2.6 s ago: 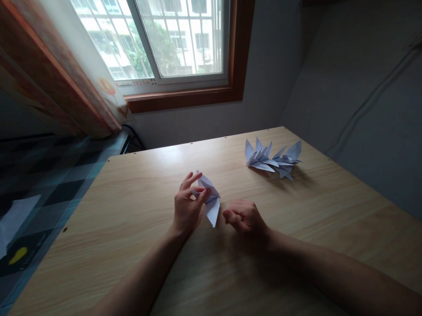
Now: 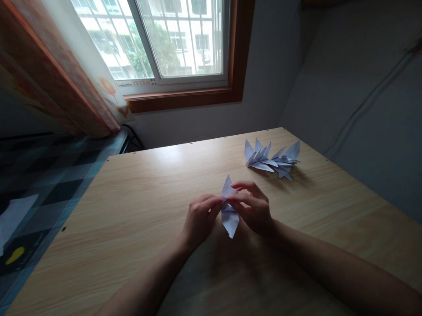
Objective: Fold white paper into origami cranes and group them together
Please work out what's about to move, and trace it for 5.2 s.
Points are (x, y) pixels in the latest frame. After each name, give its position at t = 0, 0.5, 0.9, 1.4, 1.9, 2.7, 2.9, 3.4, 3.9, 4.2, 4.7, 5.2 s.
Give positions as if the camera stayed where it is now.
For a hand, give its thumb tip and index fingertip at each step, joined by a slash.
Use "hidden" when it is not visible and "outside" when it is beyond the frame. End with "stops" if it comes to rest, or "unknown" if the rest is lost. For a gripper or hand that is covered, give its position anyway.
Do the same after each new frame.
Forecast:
white paper origami crane: (229, 209) (230, 211) (221, 202) (214, 196) (223, 214) (222, 213) (220, 213) (219, 213) (219, 206) (223, 210) (223, 200) (251, 163)
left hand: (224, 203)/(229, 203) (225, 203)/(230, 207) (216, 197)/(215, 199) (211, 195)/(208, 202) (206, 196)/(208, 180) (226, 206)/(227, 209) (225, 204)/(227, 206) (225, 203)/(226, 207) (222, 200)/(220, 203) (223, 201)/(224, 206) (208, 191)/(211, 188) (202, 189)/(206, 187)
right hand: (232, 199)/(226, 199) (231, 202)/(226, 199) (234, 206)/(229, 194) (224, 201)/(227, 194) (236, 197)/(230, 187) (234, 201)/(224, 199) (232, 201)/(226, 203) (234, 202)/(228, 205) (229, 201)/(230, 202) (229, 199)/(230, 204) (233, 192)/(234, 194) (257, 164)/(257, 164)

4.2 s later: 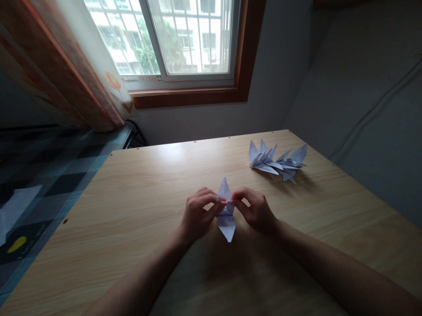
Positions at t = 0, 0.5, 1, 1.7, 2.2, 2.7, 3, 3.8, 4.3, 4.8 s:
white paper origami crane: (226, 211) (227, 200) (256, 165) (256, 171) (256, 171) (256, 171) (256, 171) (221, 200) (227, 201) (230, 206)
left hand: (226, 202)/(227, 206) (212, 191)/(215, 187) (205, 188)/(209, 186) (110, 181)/(116, 154) (213, 305)/(221, 226) (214, 299)/(220, 227) (197, 225)/(200, 209) (220, 201)/(212, 198) (227, 211)/(217, 203) (228, 214)/(223, 205)
right hand: (232, 200)/(233, 205) (237, 193)/(237, 195) (261, 165)/(261, 166) (330, 167)/(326, 141) (257, 290)/(228, 220) (249, 271)/(229, 221) (257, 185)/(269, 167) (226, 213)/(225, 203) (233, 202)/(233, 206) (245, 189)/(247, 195)

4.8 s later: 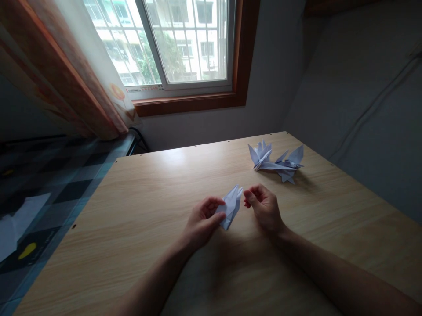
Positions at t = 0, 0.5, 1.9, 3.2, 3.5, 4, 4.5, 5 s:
white paper origami crane: (230, 207) (230, 207) (227, 203) (225, 212) (227, 211) (226, 210) (218, 202) (225, 216)
left hand: (228, 214)/(224, 206) (228, 214)/(225, 206) (225, 210)/(222, 209) (226, 213)/(223, 206) (225, 212)/(209, 194) (229, 213)/(228, 207) (221, 206)/(222, 212) (220, 205)/(222, 213)
right hand: (245, 191)/(246, 197) (239, 197)/(241, 195) (228, 214)/(234, 201) (230, 212)/(233, 211) (228, 212)/(234, 205) (229, 212)/(234, 207) (226, 217)/(228, 219) (235, 206)/(233, 215)

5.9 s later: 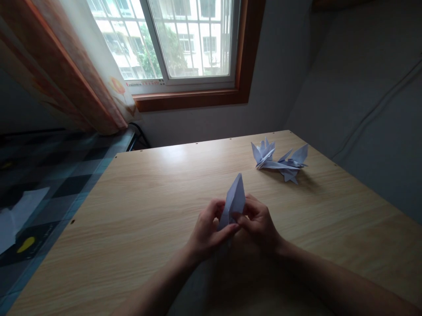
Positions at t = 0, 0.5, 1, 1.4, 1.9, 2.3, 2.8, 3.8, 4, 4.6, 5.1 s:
white paper origami crane: (233, 205) (230, 209) (220, 198) (212, 197) (218, 200) (225, 206) (225, 207) (227, 216) (229, 217) (230, 219) (231, 216)
left hand: (239, 225)/(231, 209) (227, 213)/(223, 190) (223, 207)/(214, 192) (218, 202)/(206, 194) (222, 205)/(210, 195) (230, 212)/(221, 201) (231, 215)/(221, 208) (232, 216)/(230, 210) (235, 221)/(234, 211) (237, 222)/(235, 221) (234, 216)/(231, 213)
right hand: (234, 214)/(239, 219) (235, 204)/(238, 200) (230, 221)/(235, 205) (227, 218)/(234, 218) (230, 211)/(237, 207) (233, 209)/(236, 206) (231, 210)/(231, 198) (233, 213)/(235, 207) (233, 219)/(229, 205) (234, 224)/(236, 217) (234, 218)/(236, 212)

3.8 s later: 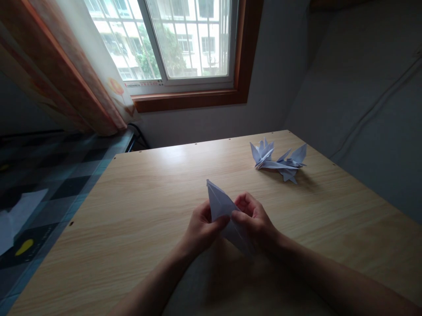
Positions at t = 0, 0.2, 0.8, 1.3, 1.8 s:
left hand: (231, 217)/(229, 210) (235, 222)/(234, 211) (237, 222)/(234, 221) (233, 216)/(231, 213) (221, 203)/(212, 195)
right hand: (232, 213)/(235, 207) (233, 220)/(228, 206) (234, 224)/(236, 217) (233, 219)/(235, 212) (235, 201)/(240, 196)

